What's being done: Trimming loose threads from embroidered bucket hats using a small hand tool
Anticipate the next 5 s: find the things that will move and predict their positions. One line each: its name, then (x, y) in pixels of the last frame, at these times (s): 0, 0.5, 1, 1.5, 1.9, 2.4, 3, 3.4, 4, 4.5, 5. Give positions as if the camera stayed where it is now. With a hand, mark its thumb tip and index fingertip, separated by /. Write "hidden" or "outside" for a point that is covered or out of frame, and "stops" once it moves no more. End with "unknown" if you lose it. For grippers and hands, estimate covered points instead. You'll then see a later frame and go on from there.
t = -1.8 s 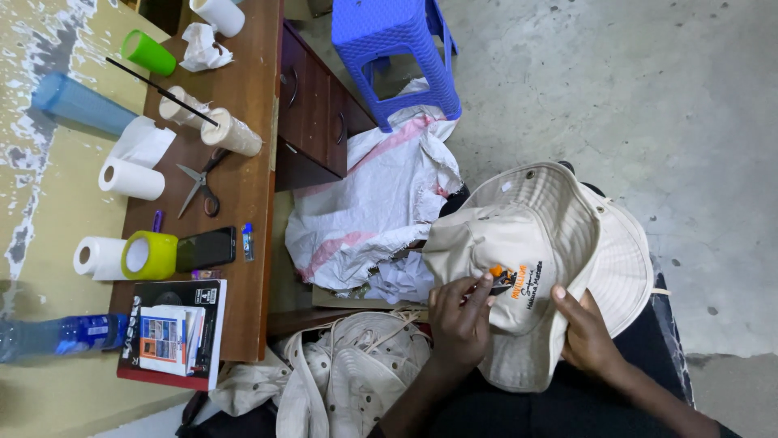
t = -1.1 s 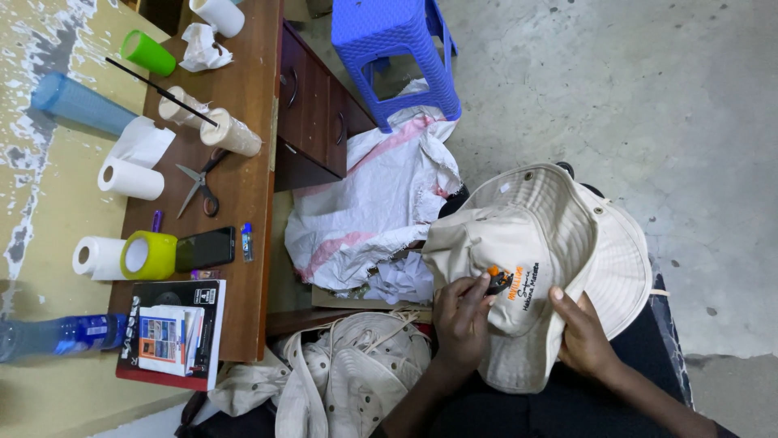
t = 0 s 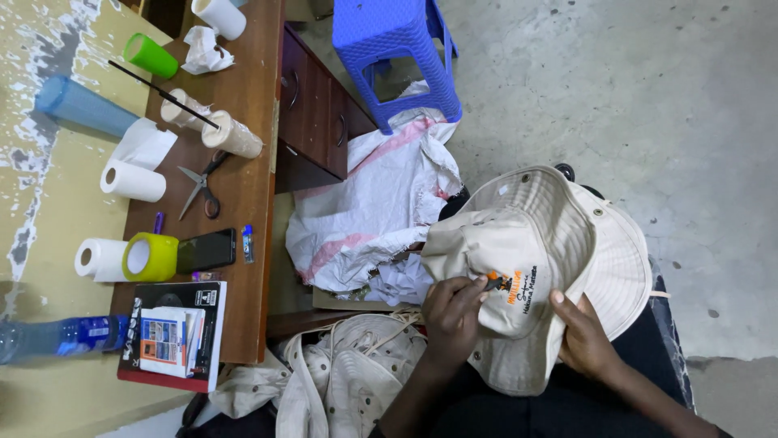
beige bucket hat with orange embroidered logo: (513, 271) (510, 268) (505, 269) (509, 263) (500, 270) (499, 273) stops
left hand: (483, 290)/(483, 278) (493, 378)/(524, 368) (398, 259)/(388, 232) (486, 301)/(485, 268) (494, 307)/(494, 270) (493, 303)/(496, 274) (494, 299)/(493, 277) (495, 299)/(498, 278) (490, 298)/(496, 278) (497, 301)/(503, 281) (495, 295)/(497, 280)
right hand: (551, 293)/(532, 266) (550, 291)/(531, 273) (531, 302)/(524, 281) (553, 306)/(530, 278) (524, 297)/(508, 272) (522, 300)/(508, 275) (532, 314)/(516, 281) (534, 310)/(516, 286) (533, 307)/(517, 286) (530, 309)/(517, 281) (527, 314)/(508, 288)

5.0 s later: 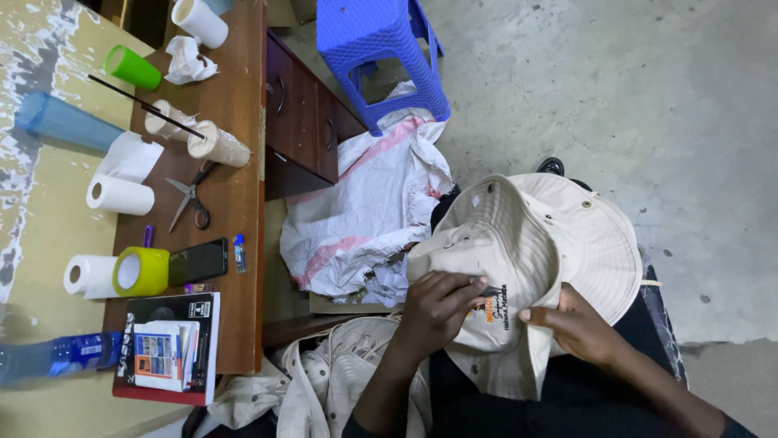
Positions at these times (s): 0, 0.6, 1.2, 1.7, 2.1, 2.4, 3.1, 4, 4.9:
beige bucket hat with orange embroidered logo: (487, 281) (491, 278) (488, 276) (490, 275) (488, 279) (487, 280) (484, 279) (485, 282) (490, 261)
small black thread snips: (487, 292) (491, 305) (498, 311) (501, 311) (497, 308) (495, 307) (494, 306) (491, 310) (403, 289)
left hand: (485, 299)/(486, 284) (487, 310)/(490, 295) (499, 316)/(497, 297) (503, 317)/(500, 297) (495, 314)/(497, 305) (496, 311)/(498, 302) (491, 311)/(496, 299) (491, 317)/(490, 295) (400, 285)/(399, 257)
right hand: (518, 315)/(499, 290) (523, 309)/(506, 297) (523, 306)/(510, 290) (523, 305)/(511, 290) (523, 310)/(509, 293) (521, 313)/(506, 298) (519, 307)/(506, 289) (518, 307)/(502, 285) (515, 289)/(510, 269)

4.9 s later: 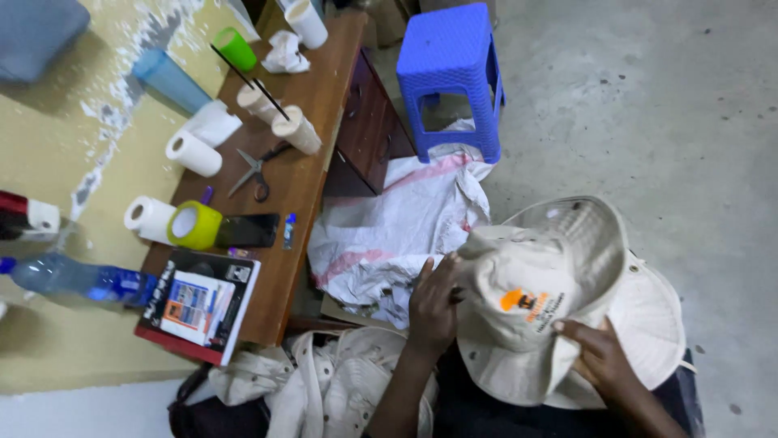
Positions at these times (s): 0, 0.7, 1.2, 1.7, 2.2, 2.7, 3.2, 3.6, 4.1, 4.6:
beige bucket hat with orange embroidered logo: (535, 296) (537, 254) (543, 289) (545, 299) (547, 302) (550, 304) (544, 302) (547, 304) (607, 299) (580, 281)
small black thread snips: (455, 294) (377, 310) (541, 310) (526, 315) (533, 354) (530, 356) (527, 358) (525, 359) (392, 306) (431, 304)
white embroidery backing paper: hidden (576, 289) (563, 327) (539, 331) (552, 341) (546, 351) (542, 347) (544, 345) (528, 335) (514, 325)
left hand: (453, 290)/(458, 263) (395, 293)/(401, 278) (526, 316)/(538, 306) (527, 330)/(518, 314) (516, 351)/(529, 342) (544, 343)/(542, 337) (533, 326)/(534, 330) (541, 336)/(524, 337) (413, 295)/(405, 302) (503, 311)/(509, 315)
right hand: (555, 328)/(552, 309) (560, 319)/(553, 304) (530, 405)/(532, 345) (555, 319)/(553, 307) (563, 328)/(566, 323) (553, 331)/(534, 315) (537, 320)/(529, 320) (538, 313)/(534, 321) (577, 336)/(586, 349) (550, 290)/(555, 296)

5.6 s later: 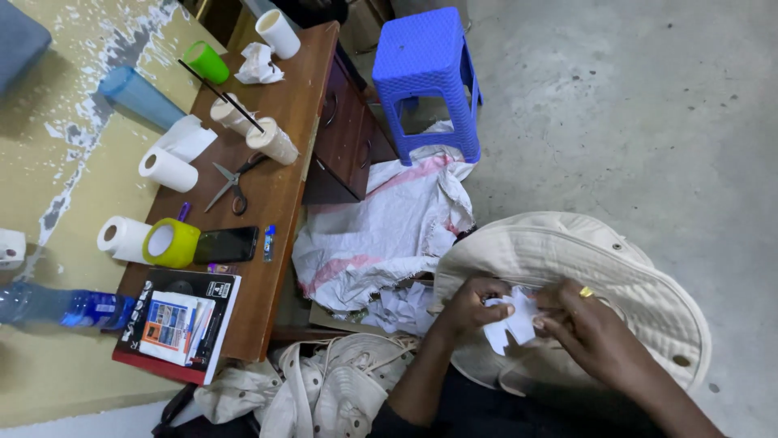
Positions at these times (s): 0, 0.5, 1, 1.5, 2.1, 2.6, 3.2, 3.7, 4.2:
beige bucket hat with orange embroidered logo: (569, 304) (567, 353) (573, 356) (569, 357) (563, 350) (558, 348) (561, 360) (554, 344) (551, 339)
small black thread snips: (490, 298) (487, 292) (511, 304) (518, 317) (515, 314) (515, 312) (521, 325) (498, 312) (500, 309)
white embroidery backing paper: (511, 320) (509, 319) (523, 323) (515, 345) (516, 345) (515, 340) (533, 334) (489, 358) (498, 357)
left hand: (513, 308)/(514, 308) (511, 302)/(495, 305) (525, 302)/(516, 303) (529, 321)/(518, 319) (534, 316)/(508, 323) (525, 316)/(512, 317) (538, 315)/(524, 320) (511, 330)/(507, 323) (524, 320)/(517, 326)
right hand: (541, 323)/(535, 305) (535, 302)/(525, 288) (542, 296)/(532, 286) (535, 294)/(524, 293) (601, 54)/(647, 85) (536, 254)/(536, 251) (543, 300)/(540, 303) (540, 290)/(541, 280) (552, 285)/(552, 278)

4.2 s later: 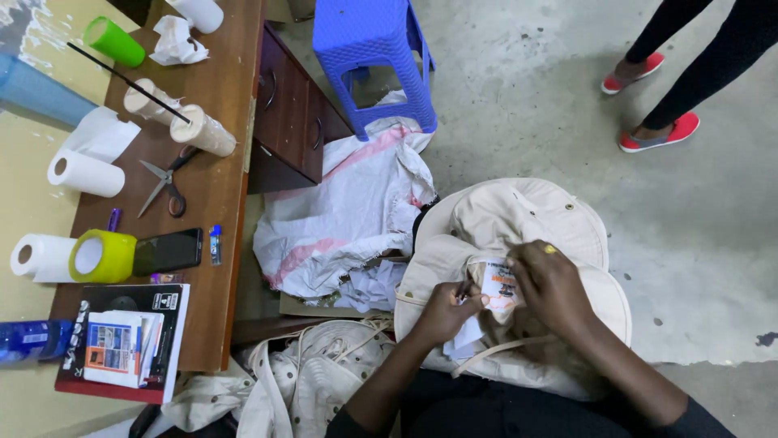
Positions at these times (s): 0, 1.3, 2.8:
small black thread snips: (463, 291) (396, 268) (337, 261)
white embroidery backing paper: (464, 339) (402, 333) hidden
left hand: (487, 299)/(481, 306) (419, 290)/(434, 279) (349, 256)/(351, 268)
right hand: (510, 264)/(510, 256) (502, 300)/(513, 337) (504, 305)/(506, 339)

